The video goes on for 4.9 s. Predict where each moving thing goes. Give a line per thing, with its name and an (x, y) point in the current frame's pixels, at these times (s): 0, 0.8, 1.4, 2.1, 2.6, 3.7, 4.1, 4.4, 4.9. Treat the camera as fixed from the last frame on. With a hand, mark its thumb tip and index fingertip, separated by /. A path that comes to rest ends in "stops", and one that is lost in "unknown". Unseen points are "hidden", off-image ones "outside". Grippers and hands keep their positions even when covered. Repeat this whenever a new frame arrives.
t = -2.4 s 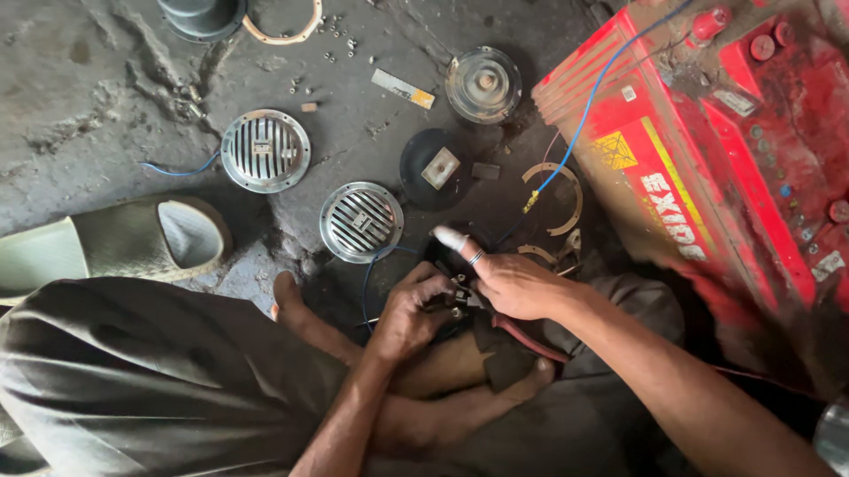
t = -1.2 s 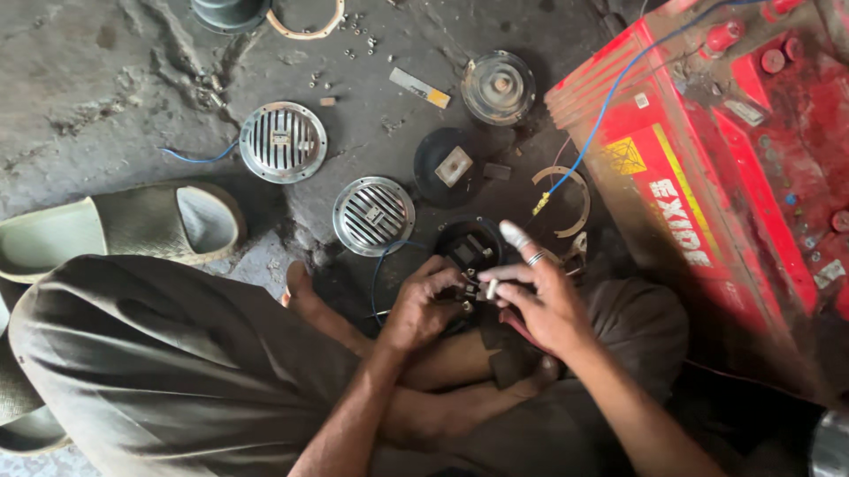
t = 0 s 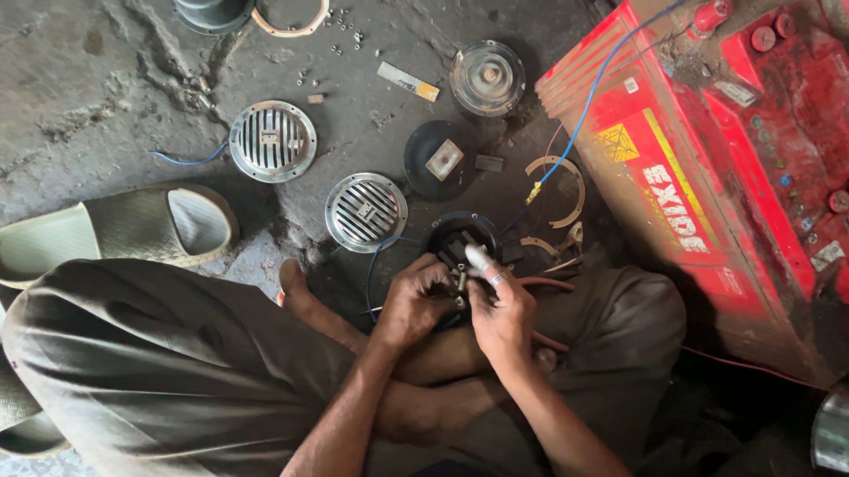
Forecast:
right hand: (474, 282)/(483, 245) (465, 291)/(477, 255) (465, 293)/(466, 265) (459, 309)/(465, 264) (458, 301)/(465, 260) (469, 258)/(475, 244) (462, 265)/(465, 241) (456, 273)/(449, 244) (462, 286)/(449, 242)

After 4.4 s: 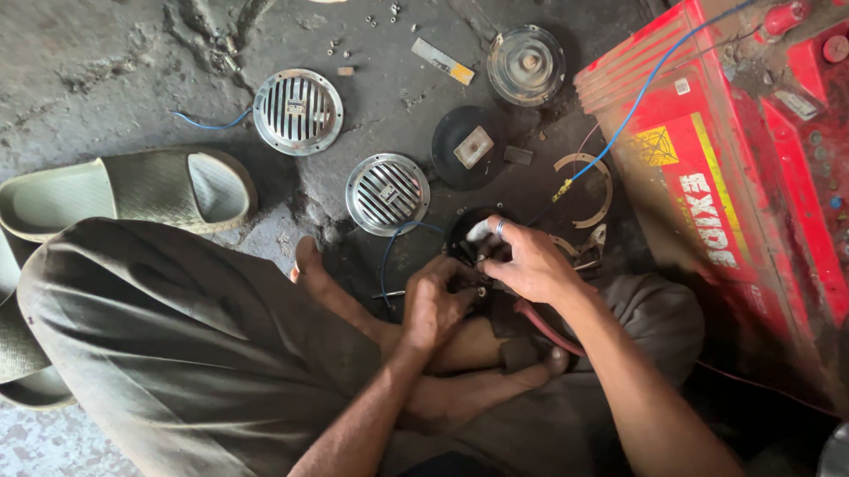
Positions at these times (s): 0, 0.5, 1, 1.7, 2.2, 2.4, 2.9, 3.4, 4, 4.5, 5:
right hand: (484, 264)/(479, 234) (489, 277)/(479, 232) (490, 278)/(493, 251) (491, 273)/(489, 254) (495, 270)/(494, 256) (494, 270)/(492, 257) (488, 269)/(488, 256) (485, 268)/(486, 254) (490, 271)/(479, 248) (485, 277)/(474, 246) (485, 280)/(483, 256)

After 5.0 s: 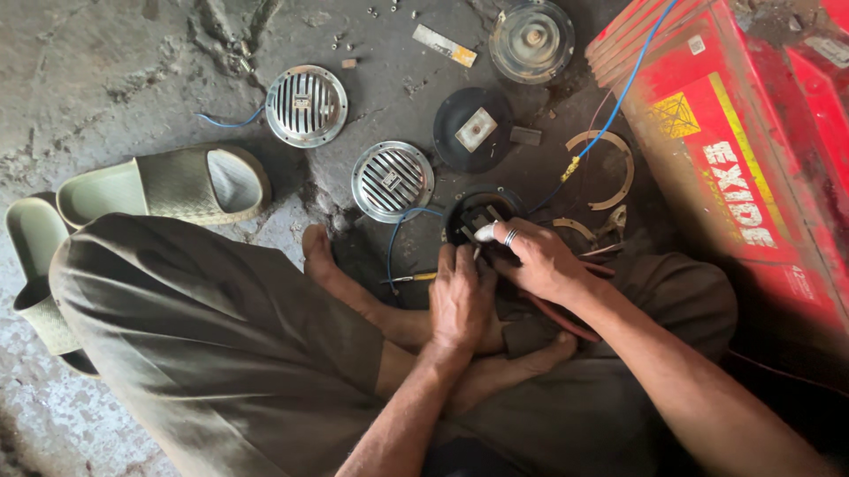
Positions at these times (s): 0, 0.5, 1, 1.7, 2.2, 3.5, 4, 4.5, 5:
red-handled pliers: (541, 293) (541, 293) (541, 293) (541, 293) (541, 293) (541, 293) (541, 293) (541, 293) (530, 268)
left hand: (488, 265)/(476, 254) (486, 263)/(475, 259) (480, 267)/(473, 261) (484, 268)/(473, 251) (488, 263)/(471, 238) (479, 267)/(471, 238) (479, 265)/(469, 238) (482, 265)/(467, 234) (489, 269)/(472, 243)
right hand: (495, 260)/(490, 236) (499, 265)/(488, 241) (491, 261)/(486, 239) (490, 258)/(489, 235) (522, 224)/(521, 203) (492, 229)/(467, 192) (490, 226)/(464, 186) (493, 231)/(482, 183) (527, 304)/(535, 218)

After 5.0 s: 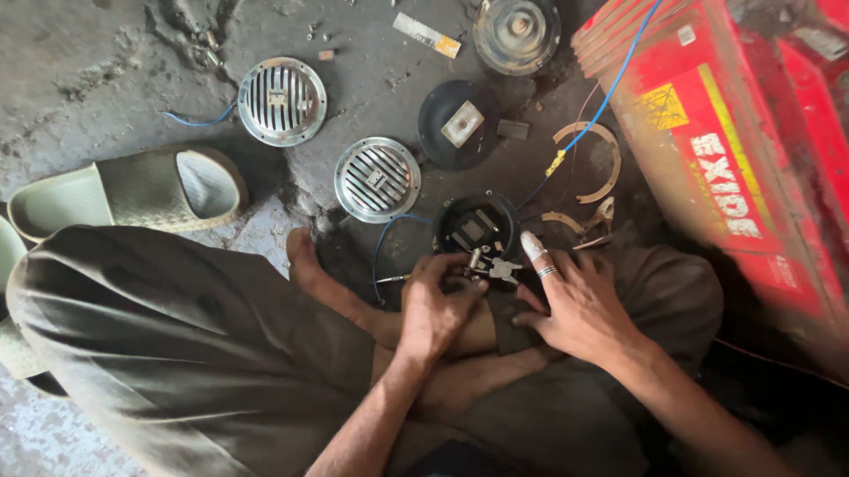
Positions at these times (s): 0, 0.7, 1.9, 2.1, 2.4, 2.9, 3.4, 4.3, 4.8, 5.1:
red-handled pliers: (525, 282) (592, 309) hidden hidden hidden hidden (472, 267) (464, 261) stops
small metal horn contact piece: (475, 261) (454, 267) hidden hidden hidden hidden (371, 267) (388, 254) (388, 246) (390, 239)
left hand: (484, 284)/(467, 257) (443, 260)/(443, 251) (226, 340)/(231, 343) unknown
right hand: (522, 319)/(531, 233) (585, 344)/(564, 278) (283, 331)/(236, 293) (191, 349)/(134, 320) (230, 354)/(178, 329) (450, 316)/(421, 288) (460, 289)/(441, 249) (451, 280)/(437, 239) (452, 283)/(440, 239) (458, 284)/(441, 243)

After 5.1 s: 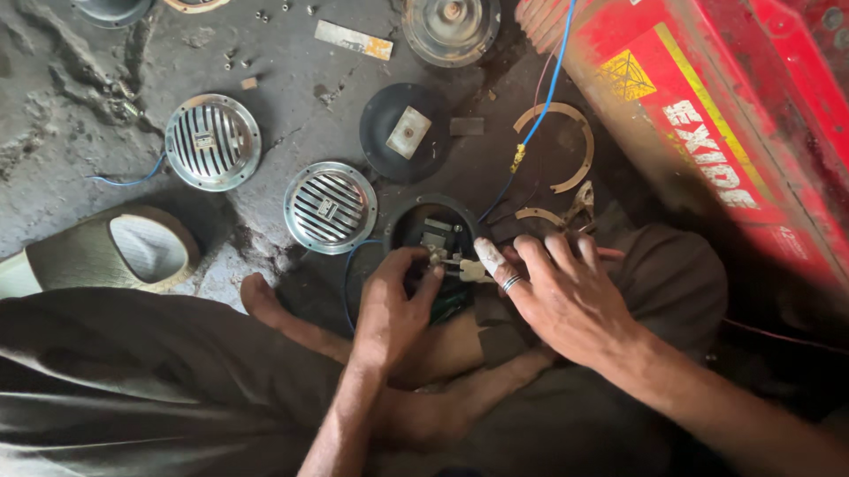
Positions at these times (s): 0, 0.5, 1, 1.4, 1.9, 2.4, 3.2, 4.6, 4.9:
red-handled pliers: (512, 270) (508, 274) (506, 280) (508, 288) (494, 298) (484, 299) (489, 299) (471, 323) (471, 323)
left hand: (440, 269)/(426, 253) (439, 266)/(427, 249) (445, 268)/(428, 250) (441, 274)/(433, 250) (441, 275)/(425, 240) (497, 346)/(473, 332) (472, 335)/(456, 309) (433, 264)/(424, 247) (430, 265)/(419, 246)
right hand: (511, 293)/(487, 250) (506, 296)/(485, 246) (523, 290)/(505, 240) (534, 283)/(509, 242) (519, 299)/(508, 251) (512, 302)/(503, 254) (511, 305)/(510, 259) (463, 249)/(445, 211) (459, 250)/(439, 221)

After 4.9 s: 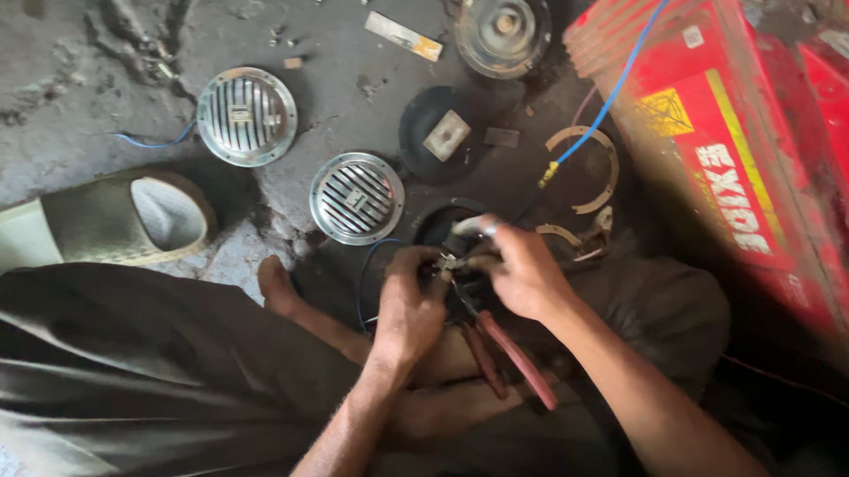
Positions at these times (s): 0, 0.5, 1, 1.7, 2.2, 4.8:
left hand: (445, 273)/(436, 253) (450, 278)/(442, 255) (451, 280)/(445, 257) (452, 284)/(446, 262) (453, 286)/(446, 262) (313, 338)/(305, 317)
right hand: (475, 262)/(459, 231) (477, 264)/(461, 239) (498, 266)/(464, 231) (476, 271)/(464, 240) (474, 270)/(466, 239) (360, 289)/(323, 262)

